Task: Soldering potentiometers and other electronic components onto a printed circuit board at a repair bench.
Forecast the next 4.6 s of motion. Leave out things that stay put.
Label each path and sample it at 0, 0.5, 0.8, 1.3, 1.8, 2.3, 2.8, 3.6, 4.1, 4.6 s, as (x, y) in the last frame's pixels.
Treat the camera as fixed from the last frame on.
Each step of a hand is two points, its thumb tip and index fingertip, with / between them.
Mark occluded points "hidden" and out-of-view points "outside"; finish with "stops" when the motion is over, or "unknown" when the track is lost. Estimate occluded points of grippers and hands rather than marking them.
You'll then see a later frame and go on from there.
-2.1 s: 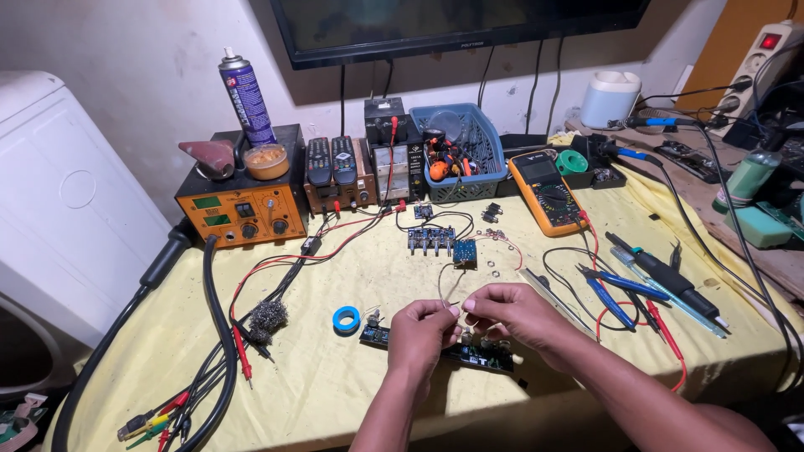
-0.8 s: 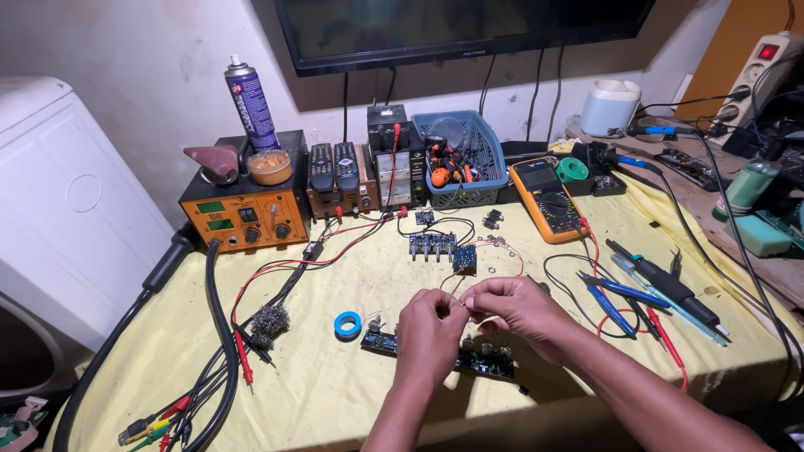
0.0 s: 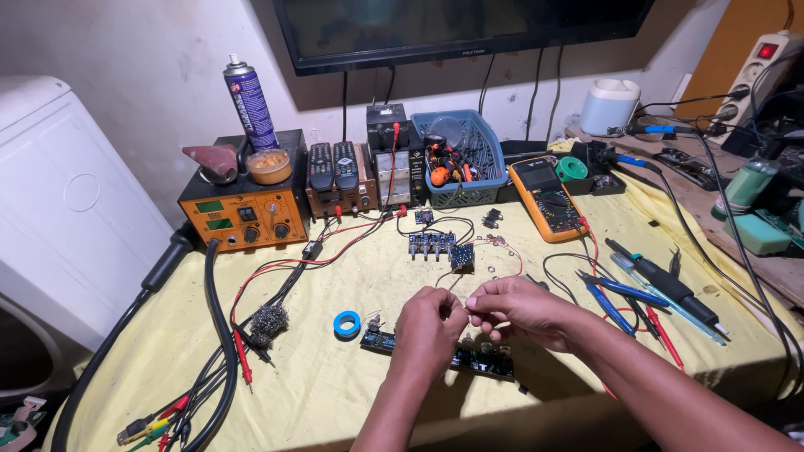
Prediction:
left hand: (459, 308)/(458, 322) (458, 303)/(459, 320) (458, 300)/(457, 316) (462, 304)/(466, 311) (458, 296)/(466, 307) (463, 293)/(464, 304) (456, 292)/(462, 304) (454, 288)/(461, 301) (451, 292)/(460, 305) (457, 303)/(459, 313)
right hand: (465, 305)/(472, 313) (465, 299)/(465, 309) (460, 303)/(465, 307) (463, 307)/(461, 305) (467, 300)/(469, 303) (467, 295)/(466, 296) (468, 294)/(468, 294) (516, 261)/(510, 266) (656, 149)/(653, 142) (658, 131)/(652, 130)

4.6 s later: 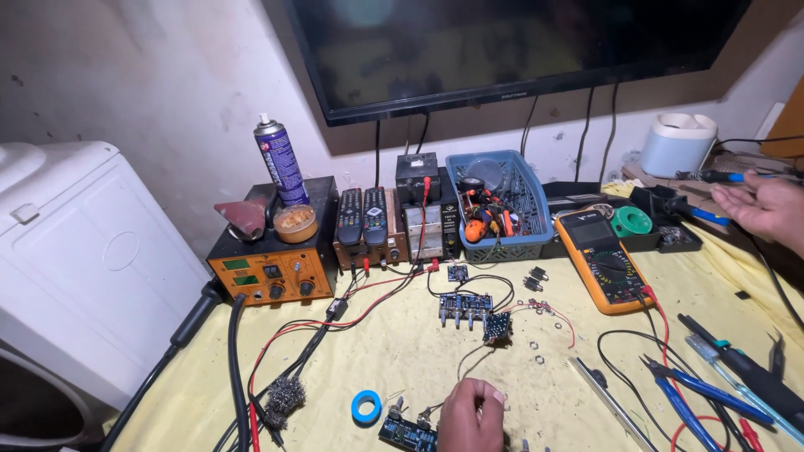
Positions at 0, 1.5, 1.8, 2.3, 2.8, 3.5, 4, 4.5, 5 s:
blue soldering iron: (729, 177) outside outside outside outside outside outside outside outside
right hand: (745, 177)/(737, 174) (653, 425)/(632, 405) (625, 437)/(606, 419) (614, 432)/(598, 418) (611, 430)/(594, 419) (612, 433)/(595, 418) (628, 423)/(607, 416) stops

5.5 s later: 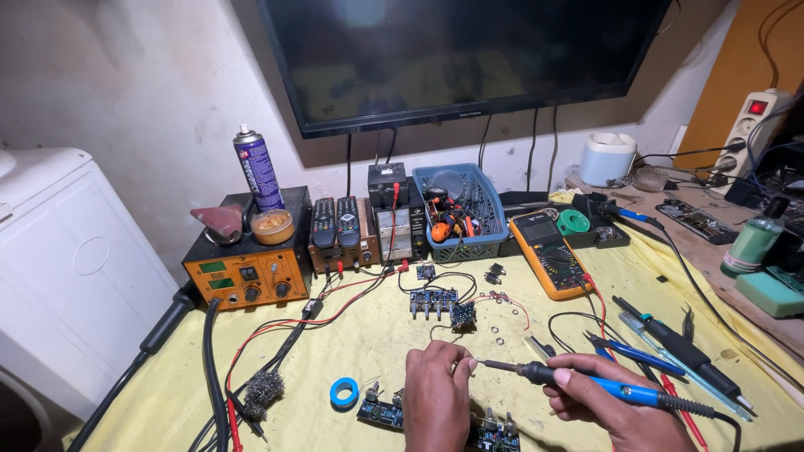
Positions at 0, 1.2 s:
blue soldering iron: (588, 384) (608, 379)
right hand: (561, 371)/(546, 366) (585, 356)/(572, 352)

